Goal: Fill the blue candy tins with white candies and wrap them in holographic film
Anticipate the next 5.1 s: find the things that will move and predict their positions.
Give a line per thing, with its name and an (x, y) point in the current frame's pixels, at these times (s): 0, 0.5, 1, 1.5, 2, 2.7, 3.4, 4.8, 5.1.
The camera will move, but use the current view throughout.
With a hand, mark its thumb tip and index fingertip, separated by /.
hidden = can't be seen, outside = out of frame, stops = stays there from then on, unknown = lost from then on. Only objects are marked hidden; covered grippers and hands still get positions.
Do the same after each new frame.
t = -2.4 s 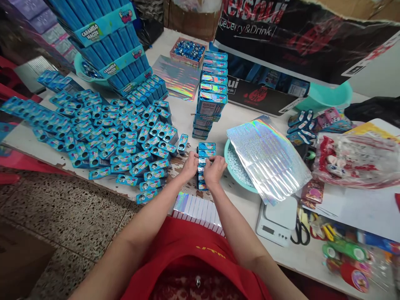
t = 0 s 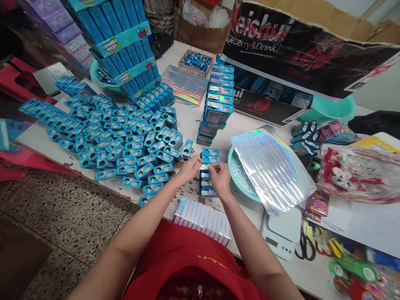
row of blue candy tins: (209, 174) (209, 174) (209, 174) (209, 174) (209, 174) (209, 174) (209, 174) (209, 175) (231, 157)
holographic sticker strip: (204, 167) (207, 159) (208, 160) hidden hidden hidden hidden hidden hidden
holographic sticker strip: hidden hidden hidden hidden hidden (182, 205) (204, 161) (208, 152) hidden
left hand: (201, 165)/(203, 164) (201, 157)/(203, 156) (201, 157)/(202, 158) (189, 188)/(187, 187) (182, 199)/(184, 200) (184, 195)/(184, 199) (198, 161)/(200, 159) (200, 171)/(199, 166) (204, 148)/(200, 136)
right hand: (210, 165)/(211, 168) (214, 158)/(213, 159) (214, 158)/(216, 155) (217, 158)/(214, 154) (187, 205)/(184, 196) (184, 207)/(183, 209) (210, 159)/(210, 161) (215, 169)/(211, 165) unknown

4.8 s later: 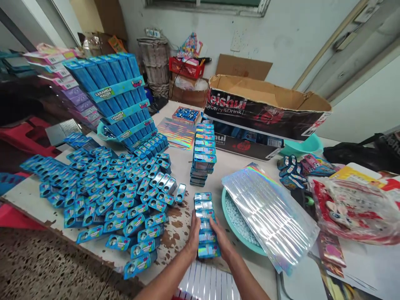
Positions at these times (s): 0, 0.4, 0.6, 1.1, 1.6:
row of blue candy tins: (206, 225) (211, 221) (205, 128) (206, 132) (207, 132)
left hand: (197, 220)/(196, 212) (192, 209)/(191, 189) (203, 109)/(212, 115) unknown

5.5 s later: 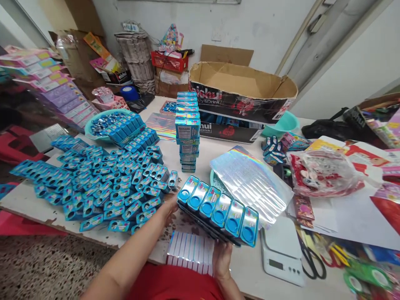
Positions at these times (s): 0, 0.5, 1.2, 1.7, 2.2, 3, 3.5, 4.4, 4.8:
tall stack of blue candy tin trays: (214, 217) (209, 212) (203, 206) stops
holographic sticker sheet with white strips: (191, 253) (191, 253) (198, 261) (169, 281) outside outside outside outside outside

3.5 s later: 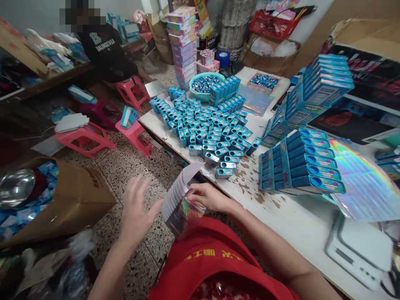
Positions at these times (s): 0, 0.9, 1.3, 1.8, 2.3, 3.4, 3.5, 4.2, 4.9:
holographic sticker sheet with white strips: (182, 200) (197, 203) (197, 204) (181, 208) (175, 208) (215, 199) (216, 201) (237, 210) (249, 206)
left hand: (161, 199)/(149, 179) (177, 179)/(175, 185) (193, 175)/(191, 182) (182, 193)/(180, 183) (190, 198)/(190, 201) (184, 194)/(187, 188) (185, 194)/(188, 187) (233, 203)/(227, 206) (239, 198)/(240, 199)
right hand: (188, 200)/(190, 201) (208, 196)/(210, 204) (213, 190)/(204, 185) (190, 186)/(184, 182) (199, 192)/(194, 196) (252, 216)/(252, 209) (254, 217)/(254, 211) (234, 208)/(233, 202) (266, 212)/(258, 211)

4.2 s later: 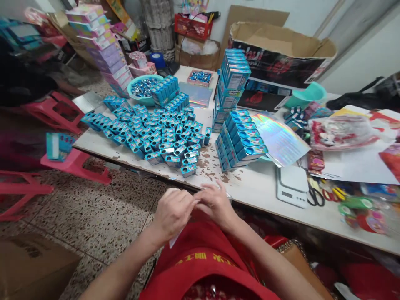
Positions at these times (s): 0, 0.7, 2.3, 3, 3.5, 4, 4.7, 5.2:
tall stack of blue candy tin trays: (240, 140) (240, 140) (243, 131) (244, 128) stops
holographic sticker sheet with white strips: (195, 208) (212, 196) (242, 174) stops
left hand: (193, 201)/(190, 207) (204, 192)/(206, 192) unknown
right hand: (197, 205)/(196, 199) (228, 194)/(223, 195) (241, 141)/(226, 146) unknown

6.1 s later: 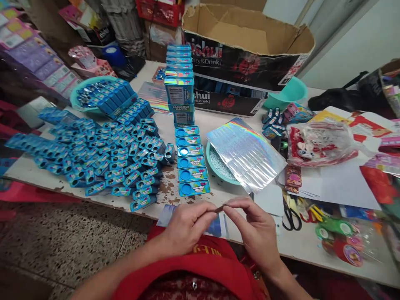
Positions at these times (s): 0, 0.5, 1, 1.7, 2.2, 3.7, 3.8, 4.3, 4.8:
holographic sticker strip: (219, 209) (187, 189) (192, 187) (195, 187) (195, 187) hidden hidden hidden hidden
left hand: (213, 212)/(218, 214) (177, 186)/(180, 183) (180, 186)/(181, 185) (214, 213)/(212, 211) (210, 206)/(209, 210) (179, 181)/(183, 183) (175, 176)/(180, 177) (175, 176)/(176, 179) (176, 172)/(176, 171)
right hand: (225, 206)/(225, 206) (194, 186)/(194, 188) (200, 184)/(206, 178) (221, 209)/(219, 204) (215, 218)/(211, 209) (195, 173)/(196, 177) (194, 169)/(195, 173) (193, 173)/(193, 175) (193, 171)/(195, 173)

